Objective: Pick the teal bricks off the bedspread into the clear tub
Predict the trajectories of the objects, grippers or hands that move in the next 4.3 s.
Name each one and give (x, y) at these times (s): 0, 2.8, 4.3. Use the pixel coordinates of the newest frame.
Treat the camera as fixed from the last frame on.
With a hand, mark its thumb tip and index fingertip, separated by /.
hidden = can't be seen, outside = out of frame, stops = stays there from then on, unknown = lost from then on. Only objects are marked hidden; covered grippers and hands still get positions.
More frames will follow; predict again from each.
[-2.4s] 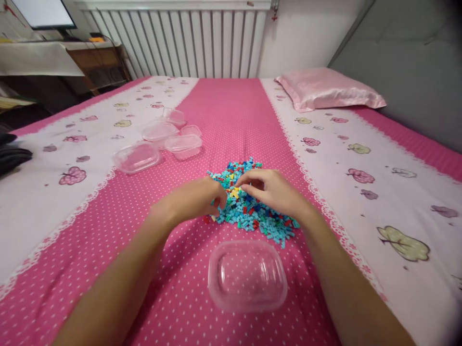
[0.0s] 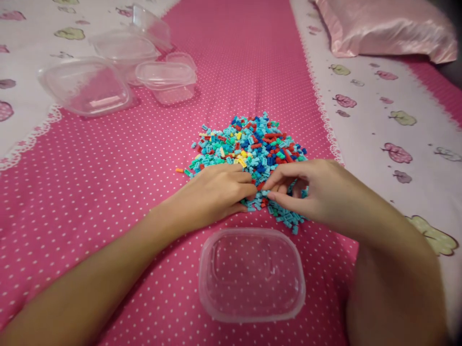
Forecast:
small teal brick: (265, 193) (224, 257) (262, 267)
small teal brick: hidden (223, 226) (232, 248)
left hand: (250, 208)/(247, 203) (209, 222)/(215, 228) (214, 241)/(224, 250)
right hand: (273, 194)/(268, 198) (241, 262)/(226, 272) (286, 262)/(264, 273)

